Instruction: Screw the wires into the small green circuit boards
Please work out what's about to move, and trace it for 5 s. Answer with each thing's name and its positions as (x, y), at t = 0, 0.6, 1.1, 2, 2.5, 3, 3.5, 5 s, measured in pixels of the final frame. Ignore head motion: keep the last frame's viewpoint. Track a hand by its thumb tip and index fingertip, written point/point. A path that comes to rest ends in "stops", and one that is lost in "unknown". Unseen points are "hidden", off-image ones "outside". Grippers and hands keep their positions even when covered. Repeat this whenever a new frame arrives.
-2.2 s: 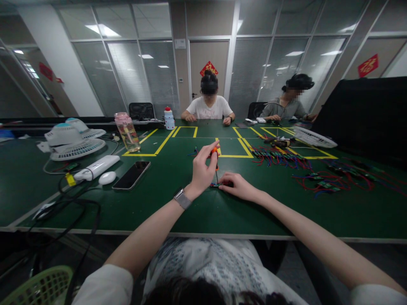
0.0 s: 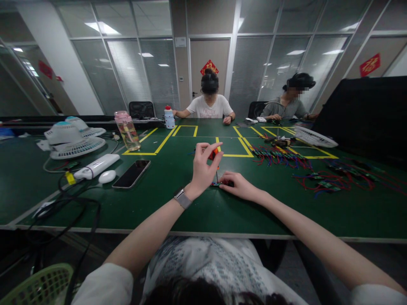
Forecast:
orange-handled screwdriver: (216, 160) (215, 160) (216, 160) (216, 159) (217, 159) (216, 159) (216, 159) (204, 158)
left hand: (220, 152)/(222, 144) (215, 150)/(219, 141) (215, 150)/(220, 140) (221, 153)/(224, 145) (220, 153)/(224, 143) (221, 153)/(224, 147) (221, 154)/(222, 143) (204, 146)/(201, 139)

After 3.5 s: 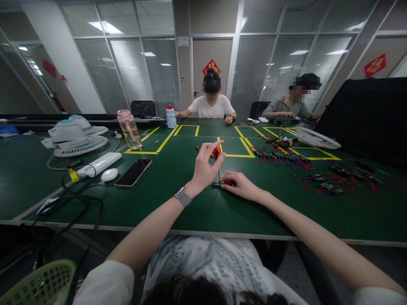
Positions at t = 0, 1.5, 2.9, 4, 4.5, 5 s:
orange-handled screwdriver: (218, 158) (206, 158) (214, 180) (216, 179) (210, 170) (203, 164)
red and blue wire pair: hidden (205, 184) hidden hidden (226, 172) (232, 169)
left hand: (222, 154)/(224, 142) (205, 145)/(203, 138) (216, 189)/(223, 182) (217, 189)/(225, 183) (220, 181)/(226, 164) (213, 165)/(211, 166)
right hand: (222, 187)/(220, 186) (223, 186)/(219, 185) (224, 186)/(220, 188) (224, 186)/(221, 189) (234, 174)/(231, 175) (243, 172)/(241, 173)

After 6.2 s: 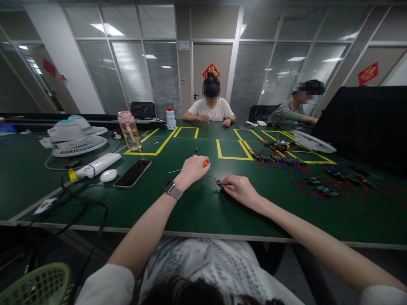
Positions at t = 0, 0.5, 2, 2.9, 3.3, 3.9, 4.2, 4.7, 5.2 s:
small green circuit board: (221, 185) (272, 206) (314, 205) (311, 204) (313, 206) (316, 205) (313, 206) stops
red and blue wire pair: (213, 180) (257, 200) (300, 195) (300, 195) (301, 195) (303, 196) (301, 196) stops
right hand: (224, 186)/(221, 187) (280, 215)/(273, 212) (317, 211)/(318, 210) (312, 205)/(315, 208) (316, 210)/(315, 209) (320, 210)/(320, 211) (319, 211)/(319, 212) (317, 211)/(317, 210) (318, 212)/(316, 210)

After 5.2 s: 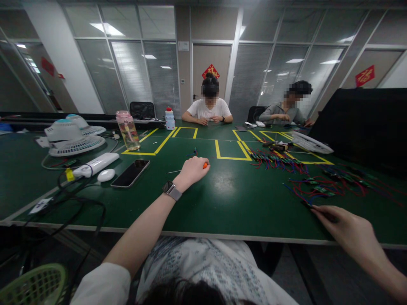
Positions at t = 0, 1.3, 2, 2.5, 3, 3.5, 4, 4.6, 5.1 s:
right hand: (315, 212)/(313, 210) (317, 214)/(316, 209) (315, 212)/(315, 210) (315, 212)/(315, 209) (315, 211)/(315, 207) (315, 213)/(314, 208) (314, 211)/(314, 208) (316, 213)/(316, 210) (325, 219)/(321, 215)

